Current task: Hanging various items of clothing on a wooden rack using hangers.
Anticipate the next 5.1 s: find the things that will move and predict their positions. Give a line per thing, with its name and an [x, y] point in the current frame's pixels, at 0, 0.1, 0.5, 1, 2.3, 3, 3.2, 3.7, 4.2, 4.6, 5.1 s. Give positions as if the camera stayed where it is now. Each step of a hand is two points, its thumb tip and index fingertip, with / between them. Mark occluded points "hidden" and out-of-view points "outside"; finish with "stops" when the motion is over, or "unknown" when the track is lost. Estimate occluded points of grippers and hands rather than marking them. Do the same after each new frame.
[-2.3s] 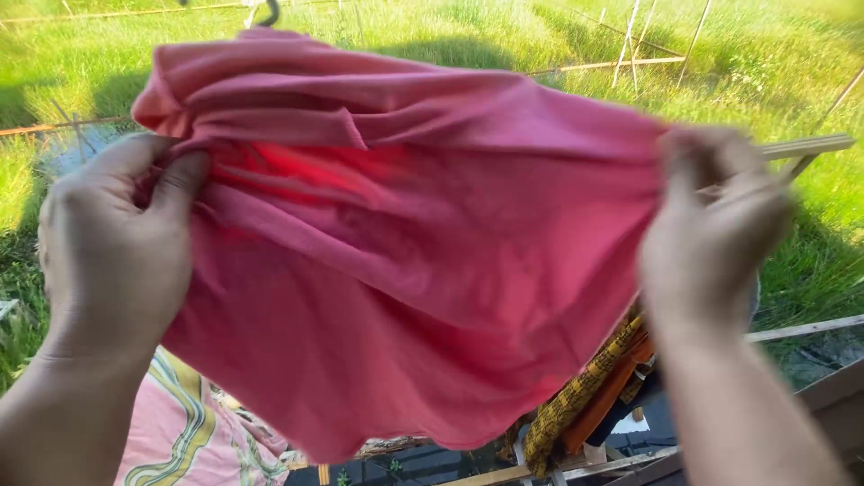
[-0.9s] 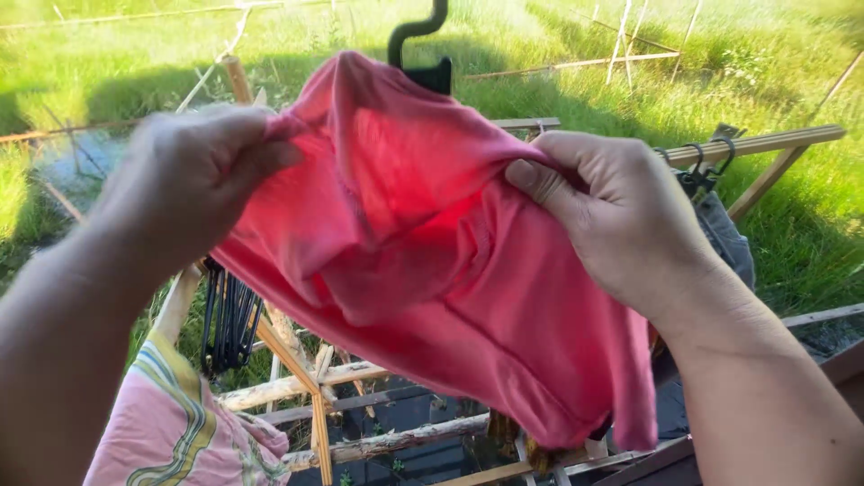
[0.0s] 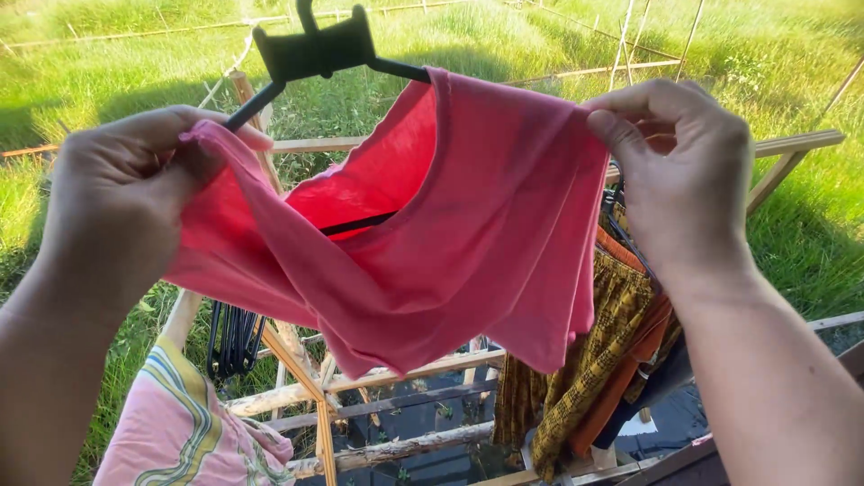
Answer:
pink T-shirt: [419, 243] [417, 251] [395, 263] [405, 230] [391, 255] [456, 279] [539, 267] [581, 266] [554, 270] [469, 307] [444, 299]
black plastic hanger: [328, 115] [326, 113] [295, 84] [315, 89] [314, 80] [363, 41] [370, 61] [362, 84] [451, 108] [423, 176] [407, 105]
left hand: [219, 145]/[251, 141] [216, 145]/[251, 139] [180, 118]/[206, 112] [199, 115]/[227, 114] [192, 98]/[226, 97] [162, 112]/[172, 82] [311, 136]/[311, 137] [509, 222]/[510, 204] [358, 286]/[387, 261] [285, 190]/[316, 152] [272, 117]/[292, 118]
right hand: [584, 125]/[589, 117] [587, 114]/[592, 122] [528, 195]/[530, 210] [592, 80]/[589, 86] [634, 94]/[654, 74] [595, 68]/[587, 90] [593, 57]/[585, 86] [592, 34]/[578, 54] [733, 27]/[683, 22] [576, 160]/[567, 149] [641, 123]/[629, 142]

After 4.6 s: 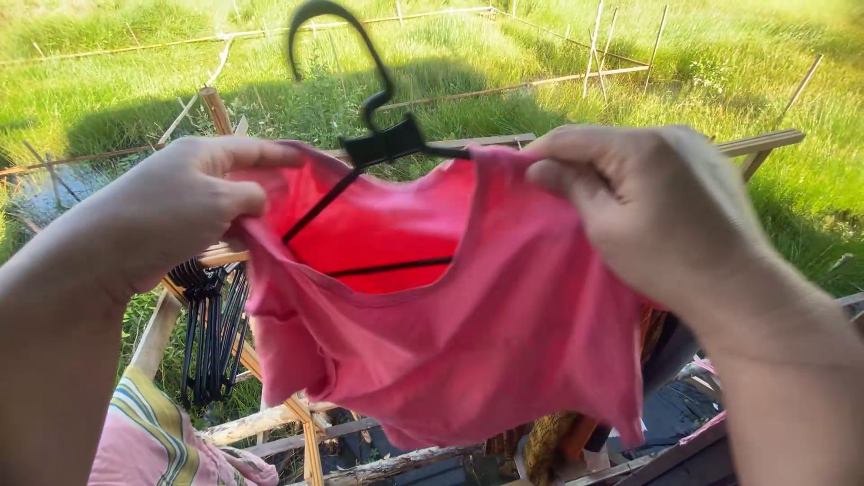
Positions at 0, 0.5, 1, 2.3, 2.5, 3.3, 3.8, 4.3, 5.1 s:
pink T-shirt: [445, 317] [418, 311] [401, 315] [403, 332] [389, 304] [386, 323] [433, 331] [436, 335] [476, 269]
black plastic hanger: [394, 189] [373, 120] [384, 97] [382, 130] [351, 115] [354, 126] [394, 136] [430, 129] [576, 106]
left hand: [257, 207]/[289, 168] [238, 136]/[259, 136] [208, 77]/[220, 74] [204, 113]/[249, 170] [205, 130]/[220, 142] [164, 85]/[195, 106] [227, 160]/[254, 173] [267, 173]/[274, 182] [354, 368]/[362, 365]
right hand: [541, 170]/[533, 159] [600, 132]/[591, 151] [531, 147]/[536, 147] [539, 161]/[522, 157] [599, 115]/[575, 138] [532, 173]/[517, 153] [575, 153]/[559, 142] [617, 136]/[602, 135] [660, 162]/[655, 156]

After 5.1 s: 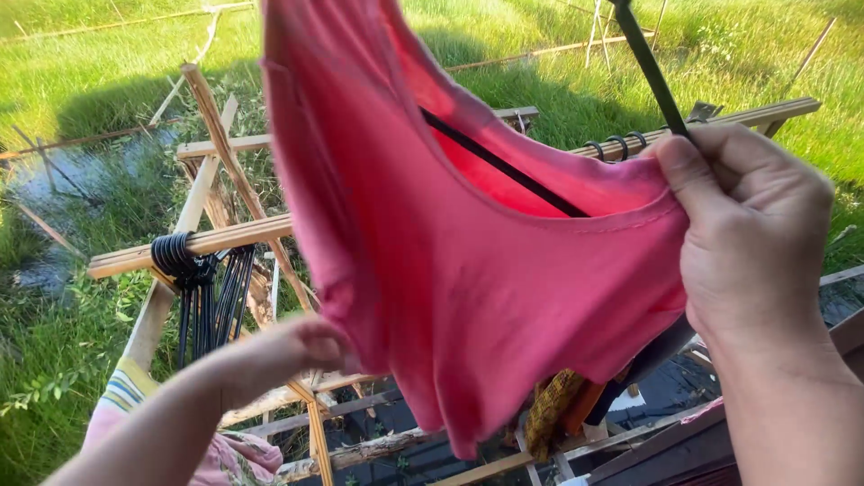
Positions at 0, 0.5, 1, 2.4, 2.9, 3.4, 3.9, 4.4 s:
pink T-shirt: [466, 263] [486, 304] [501, 340] [498, 316] [534, 309] [527, 302] [516, 296] [535, 304]
black plastic hanger: [567, 88] [519, 140] [470, 236] [508, 233] [539, 236] [529, 235] [528, 229] [546, 231]
left hand: [346, 365]/[355, 361] [289, 361]/[288, 368] [333, 348]/[344, 350] [345, 408]/[352, 416] [342, 424]/[350, 428] [333, 464]/[339, 464] [343, 475]/[341, 473] [357, 452]/[355, 450]
right hand: [658, 147]/[653, 141] [642, 186]/[642, 186] [521, 266]/[528, 269] [522, 263]/[527, 269] [559, 295]/[559, 288] [568, 287]/[571, 293] [550, 282]/[557, 288] [572, 279]/[576, 278]

